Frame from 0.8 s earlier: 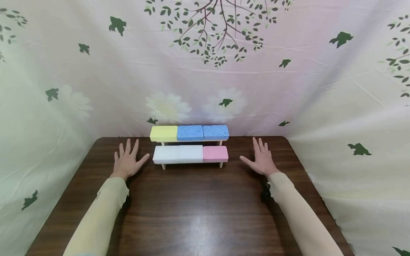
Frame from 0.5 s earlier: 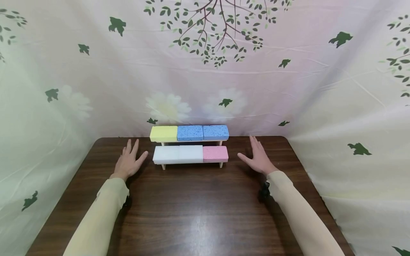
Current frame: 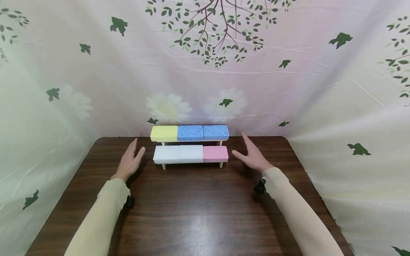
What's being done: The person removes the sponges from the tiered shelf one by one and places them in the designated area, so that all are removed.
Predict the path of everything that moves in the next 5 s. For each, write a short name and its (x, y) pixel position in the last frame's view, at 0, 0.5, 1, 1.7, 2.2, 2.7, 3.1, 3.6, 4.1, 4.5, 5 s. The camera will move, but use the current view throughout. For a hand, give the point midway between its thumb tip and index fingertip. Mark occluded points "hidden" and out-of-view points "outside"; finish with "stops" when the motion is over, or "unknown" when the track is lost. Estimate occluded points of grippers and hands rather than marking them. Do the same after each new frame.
blue sponge: (217, 132) (217, 132) (217, 132) (217, 132) (217, 132) (216, 131) (217, 131) (219, 132) (223, 135) (226, 137) (232, 141)
left hand: (140, 143) (146, 144) (156, 151) (164, 157) stops
right hand: (241, 142) (236, 138) (233, 136) (229, 132) (227, 131) (226, 130) (226, 131) (229, 132) (233, 134) (236, 136) (243, 141)

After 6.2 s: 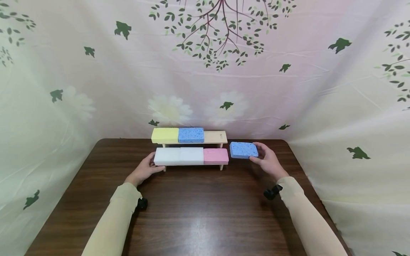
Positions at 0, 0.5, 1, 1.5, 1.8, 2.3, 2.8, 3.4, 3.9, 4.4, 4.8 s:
blue sponge: (244, 149) (241, 156) (240, 158) stops
right hand: (255, 151) (252, 157) (250, 158) (249, 159) (249, 159) (250, 159) (251, 156) (236, 143) (224, 136) (215, 135) (209, 135)

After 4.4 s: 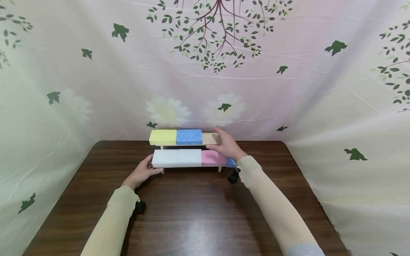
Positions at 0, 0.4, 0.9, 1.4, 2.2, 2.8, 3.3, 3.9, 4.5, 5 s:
blue sponge: (189, 137) (189, 137) (189, 137) (189, 137) (192, 136) (199, 136) (204, 137) (215, 137) (227, 137) (233, 139)
right hand: (213, 137) (207, 136) (202, 136) (200, 136) (202, 136) (209, 136) (214, 137) (226, 138) (238, 138) (244, 140)

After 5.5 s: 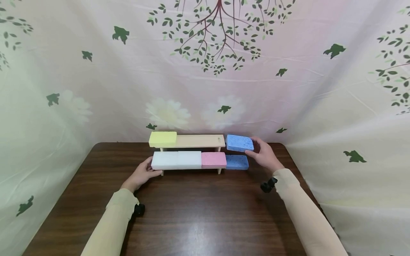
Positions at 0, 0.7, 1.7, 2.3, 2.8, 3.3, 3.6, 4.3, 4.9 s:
blue sponge: (240, 143) (248, 148) (259, 156) (261, 160) stops
right hand: (251, 145) (261, 150) (272, 157) (274, 161) (274, 164) (274, 164) (274, 164) (271, 163) (263, 153)

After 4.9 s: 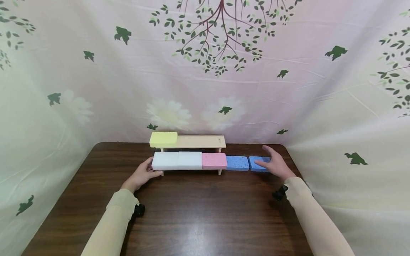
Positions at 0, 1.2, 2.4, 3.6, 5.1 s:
right hand: (263, 154) (236, 146) (211, 142) (193, 140) (177, 140)

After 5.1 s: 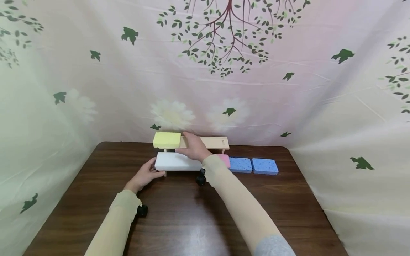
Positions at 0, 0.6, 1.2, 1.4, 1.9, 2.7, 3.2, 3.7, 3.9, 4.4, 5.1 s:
yellow sponge: (167, 139) (167, 140) (167, 139) (168, 139) (170, 139) (177, 138) (182, 139) (186, 141) (188, 141) (192, 143) (197, 151)
right hand: (181, 141) (177, 142) (178, 140) (178, 139) (181, 138) (187, 138) (192, 139) (196, 142) (198, 142) (203, 145) (208, 151)

